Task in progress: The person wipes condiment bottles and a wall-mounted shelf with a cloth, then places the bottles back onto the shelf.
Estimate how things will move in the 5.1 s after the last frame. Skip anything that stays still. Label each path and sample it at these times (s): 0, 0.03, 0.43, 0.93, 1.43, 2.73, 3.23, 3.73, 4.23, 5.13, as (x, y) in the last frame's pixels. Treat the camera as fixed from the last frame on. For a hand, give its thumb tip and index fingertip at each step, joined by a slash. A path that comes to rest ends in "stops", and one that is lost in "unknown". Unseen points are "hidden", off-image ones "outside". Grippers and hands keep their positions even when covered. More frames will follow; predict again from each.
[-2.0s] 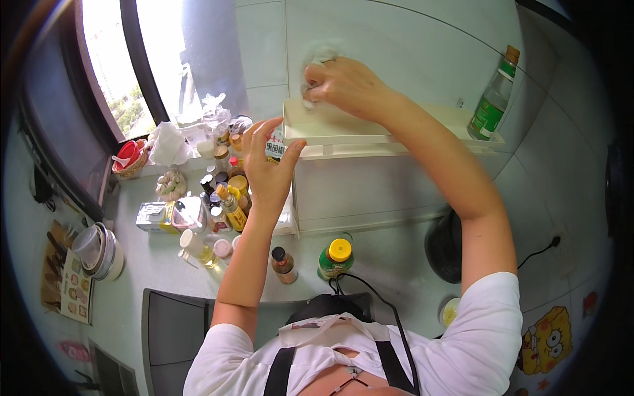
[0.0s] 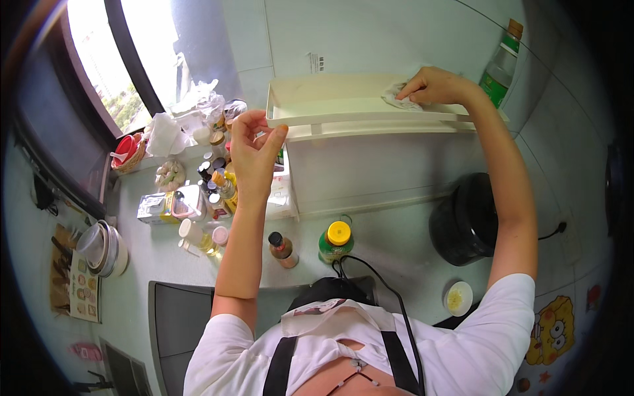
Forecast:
white wiping cloth: (398, 96) (398, 95) (297, 103) (352, 93) (339, 100) (418, 93) (279, 80) (455, 97) (434, 113) (505, 114)
left hand: (283, 127)/(265, 113) (280, 127)/(264, 114) (257, 126)/(262, 120) (256, 126)/(261, 121) (263, 138)/(264, 131) (271, 138)/(260, 132) (266, 140)/(264, 139) (261, 141)/(257, 141) (302, 141)/(298, 135) (356, 140)/(362, 136)
right hand: (413, 100)/(401, 98) (412, 99)/(399, 97) (312, 99)/(298, 100) (372, 97)/(351, 95) (350, 99)/(333, 100) (425, 79)/(414, 89) (266, 122)/(266, 113) (440, 121)/(444, 106) (421, 136)/(422, 128) (509, 118)/(508, 101)

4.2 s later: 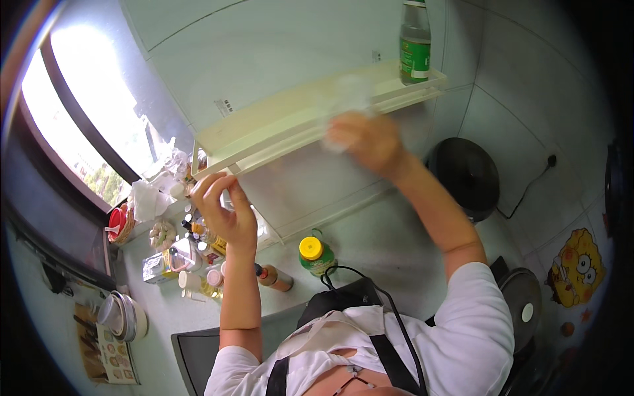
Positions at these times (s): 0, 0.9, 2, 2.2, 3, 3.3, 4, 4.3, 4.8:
white wiping cloth: (347, 107) (439, 71) (456, 17) (425, 44) hidden hidden hidden (378, 241) (360, 218)
clear bottle with green label and orange cap: (415, 40) (415, 40) (447, 14) (471, 67) (361, 226) (356, 231) (360, 237) stops
left hand: (233, 181)/(225, 178) (278, 164)/(278, 159) (289, 179)/(288, 173) (287, 183)/(286, 177) (351, 229)/(348, 202) (353, 226)/(349, 205) (359, 231)/(355, 214) (361, 231)/(355, 214) (355, 229)/(354, 217)
right hand: (344, 134)/(337, 127) (445, 74)/(438, 57) (411, 26)/(451, 7) (431, 74)/(465, 48) (355, 244)/(370, 219) (347, 247)/(364, 223) (351, 254)/(365, 226) (381, 227)/(376, 223) (355, 221)/(357, 211)

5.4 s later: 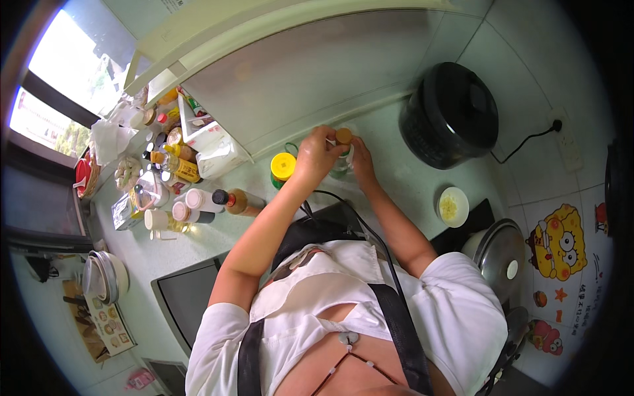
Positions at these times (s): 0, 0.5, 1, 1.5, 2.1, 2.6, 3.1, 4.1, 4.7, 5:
white wiping cloth: (351, 152) (351, 169) (357, 158) (345, 162) (368, 142) outside (240, 8) outside outside outside
left hand: (346, 147)/(335, 135) (339, 146)/(331, 130) (332, 142)/(346, 134) (345, 144)/(336, 128) (344, 142)/(336, 120) (191, 71)/(180, 54) (199, 60)/(186, 56) (232, 47)/(236, 30) (182, 70)/(177, 57) (185, 69)/(178, 57)
right hand: (354, 138)/(343, 138) (347, 166)/(346, 162) (366, 146)/(359, 144) (343, 166)/(347, 143) (371, 141)/(368, 131) (414, 6)/outside (249, 4)/(245, 4) outside outside outside

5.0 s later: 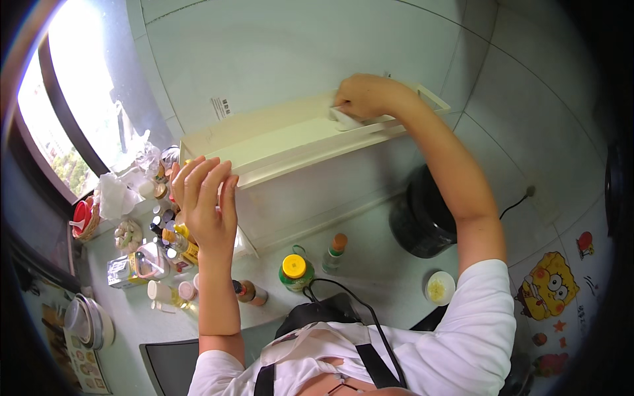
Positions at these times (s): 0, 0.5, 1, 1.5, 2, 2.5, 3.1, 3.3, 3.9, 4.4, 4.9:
white wiping cloth: (345, 118) (254, 149) (391, 106) (329, 149) (341, 155) (432, 129) (428, 122) (425, 122) (449, 87) (447, 111) (428, 89)
right hand: (347, 108)/(357, 107) (279, 144)/(258, 143) (401, 105)/(388, 101) (313, 123)/(313, 130) (308, 117)/(317, 140) (398, 94)/(418, 117) (412, 114)/(419, 110) (412, 109)/(413, 103) (431, 66)/(425, 60) (425, 110)/(427, 101) (416, 84)/(421, 80)

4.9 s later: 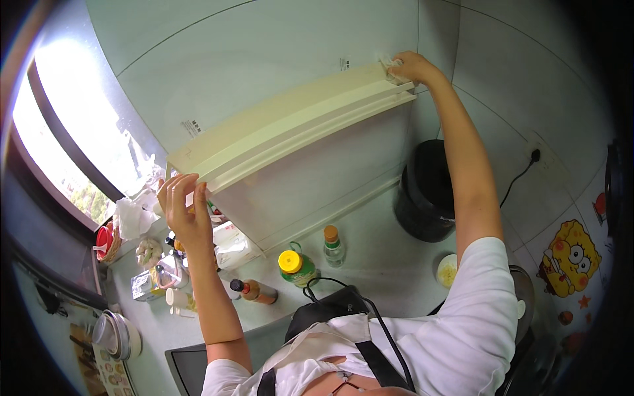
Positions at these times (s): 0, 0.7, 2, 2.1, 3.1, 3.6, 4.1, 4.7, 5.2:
white wiping cloth: (394, 67) (357, 93) (343, 213) (350, 219) (358, 271) stops
clear bottle with green label and orange cap: (334, 247) (334, 247) (334, 247) (334, 247) (335, 242) (367, 219) (435, 122) (417, 25) (390, 32)
left hand: (202, 183)/(195, 177) (203, 180)/(196, 176) (255, 244)/(252, 235) (262, 246)/(259, 237) (295, 269)/(284, 251) (297, 256)/(292, 241) (311, 174)/(312, 156) (299, 154)/(301, 136) (299, 156)/(302, 134)
right hand: (390, 65)/(397, 60) (368, 73)/(379, 74) (382, 173)/(374, 177) (384, 184)/(379, 188) (329, 258)/(341, 233) (352, 237)/(368, 205) (415, 136)/(448, 84) (405, 17)/(442, 5) (374, 37)/(405, 14)

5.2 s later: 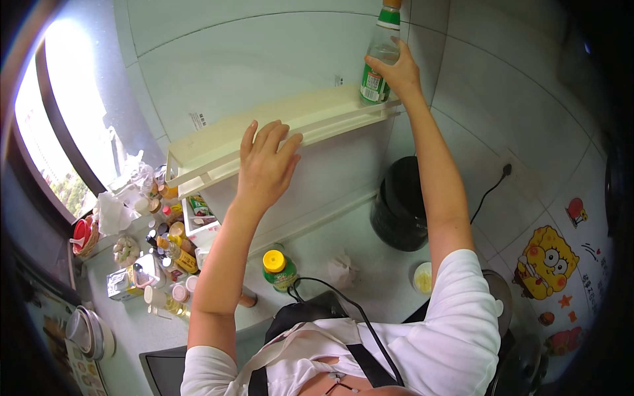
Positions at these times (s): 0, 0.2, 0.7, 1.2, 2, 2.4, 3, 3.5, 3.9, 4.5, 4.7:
clear bottle with green label and orange cap: (381, 55) (377, 54) (373, 62) (374, 62) (373, 75) (373, 75) (373, 75) (373, 75) hidden hidden hidden
green sauce bottle with yellow cap: (279, 270) (279, 270) (279, 270) (279, 270) (279, 270) (279, 270) (282, 264) (329, 193) (385, 62) (356, 46) (352, 55)
left hand: (293, 157)/(299, 137) (292, 158)/(299, 137) (292, 159)/(299, 138) (291, 160)/(299, 140) (290, 158)/(297, 148) (273, 230)/(272, 222) (269, 272)/(266, 252) (295, 199)/(299, 171) (284, 119)/(288, 109) (293, 129)/(293, 122) (292, 129)/(294, 122)
right hand: (367, 59)/(396, 40) (362, 64)/(391, 44) (357, 69)/(389, 52) (364, 88)/(386, 66) (371, 153)/(378, 141) (294, 273)/(287, 239) (288, 276)/(285, 253) (330, 211)/(342, 166) (395, 48)/(407, 37) (356, 31)/(374, 21) (352, 41)/(373, 30)

